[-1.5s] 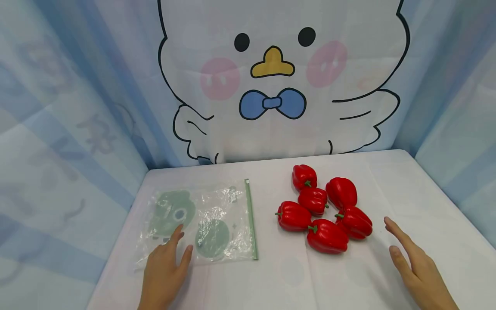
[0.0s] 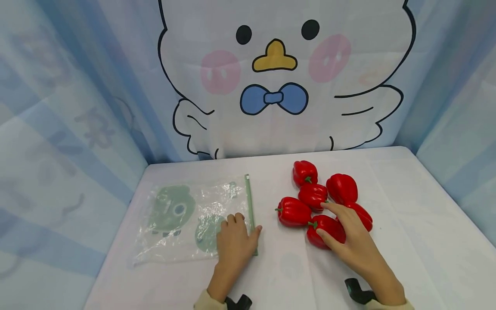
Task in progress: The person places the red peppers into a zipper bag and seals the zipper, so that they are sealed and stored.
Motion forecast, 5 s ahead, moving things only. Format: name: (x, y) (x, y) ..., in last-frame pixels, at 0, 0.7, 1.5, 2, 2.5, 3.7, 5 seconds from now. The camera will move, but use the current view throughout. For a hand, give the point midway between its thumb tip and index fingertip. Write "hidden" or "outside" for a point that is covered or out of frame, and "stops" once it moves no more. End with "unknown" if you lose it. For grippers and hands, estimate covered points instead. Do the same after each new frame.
clear zipper bag with green print: (198, 220) (198, 220) (195, 213) (198, 210) (199, 210) (203, 211) (208, 214)
red bell pepper: (294, 212) (294, 212) (293, 211) (289, 210) (269, 207) (255, 210) (252, 200)
left hand: (253, 223) (250, 229) (242, 225) (242, 224) (241, 222) (246, 221) (258, 225)
right hand: (319, 219) (302, 214) (291, 212) (287, 210) (268, 207) (255, 211) (262, 201)

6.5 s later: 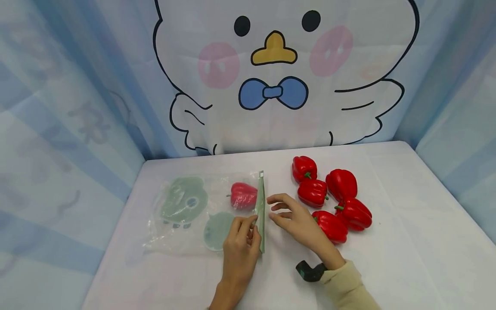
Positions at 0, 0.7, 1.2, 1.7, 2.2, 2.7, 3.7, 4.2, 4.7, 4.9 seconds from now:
red bell pepper: (329, 227) (329, 227) (329, 227) (327, 229) (323, 228) (319, 227) (291, 221) (269, 218) (264, 222) (262, 223)
right hand: (270, 207) (312, 216) (327, 219) (325, 224) (317, 225) (312, 226) (292, 219) (272, 215) (266, 219) (264, 220)

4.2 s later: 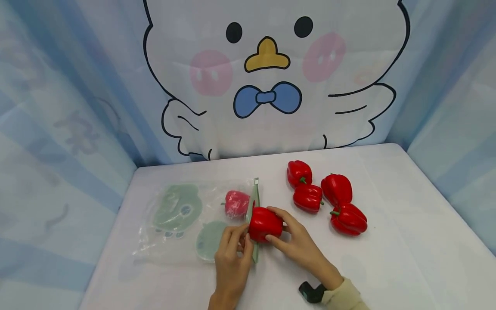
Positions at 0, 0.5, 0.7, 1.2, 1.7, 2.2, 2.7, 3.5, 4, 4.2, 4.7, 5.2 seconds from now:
red bell pepper: (265, 225) (260, 230) (257, 231) (249, 230) (246, 230) (241, 231) (232, 233) stops
right hand: (268, 222) (262, 226) (259, 227) (255, 229) (255, 227) (254, 228) (255, 229) (280, 211) (303, 195) (306, 195) (307, 197) (301, 202)

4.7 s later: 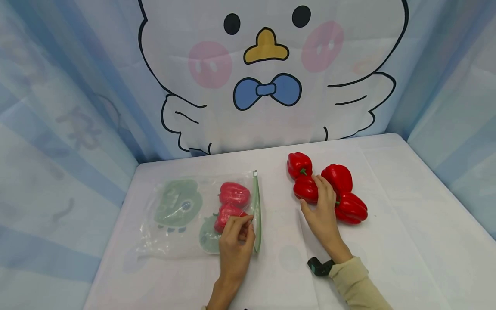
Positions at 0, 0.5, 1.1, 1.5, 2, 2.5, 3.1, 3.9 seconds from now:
red bell pepper: (307, 189) (300, 192) (288, 199) (279, 205) (264, 214) (253, 215) (244, 217) (234, 220)
right hand: (308, 189) (302, 193) (291, 200) (282, 205) (267, 214) (258, 214) (259, 214) (250, 227)

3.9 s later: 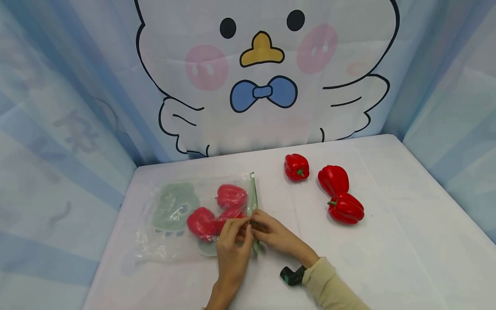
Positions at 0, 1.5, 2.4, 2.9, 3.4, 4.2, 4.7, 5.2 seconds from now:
red bell pepper: (346, 208) (346, 208) (346, 208) (346, 208) (346, 208) (346, 209) (346, 211) (329, 210)
right hand: (248, 228) (272, 201) (318, 183) (352, 184) (358, 196) (351, 205) (354, 207) (336, 207)

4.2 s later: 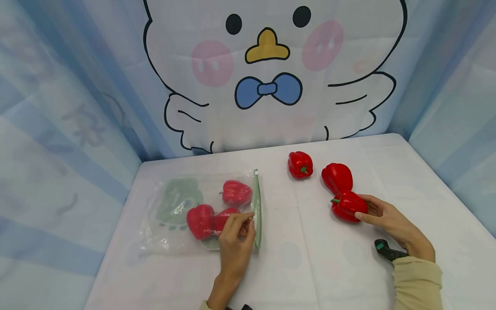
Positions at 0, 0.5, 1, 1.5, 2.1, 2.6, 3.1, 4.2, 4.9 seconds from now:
red bell pepper: (350, 207) (349, 209) (332, 208) (300, 207) (277, 204) (267, 202) (260, 200) (246, 197) (237, 196)
right hand: (355, 203) (357, 205) (339, 205) (306, 205) (280, 201) (271, 198) (264, 196) (252, 196) (253, 197)

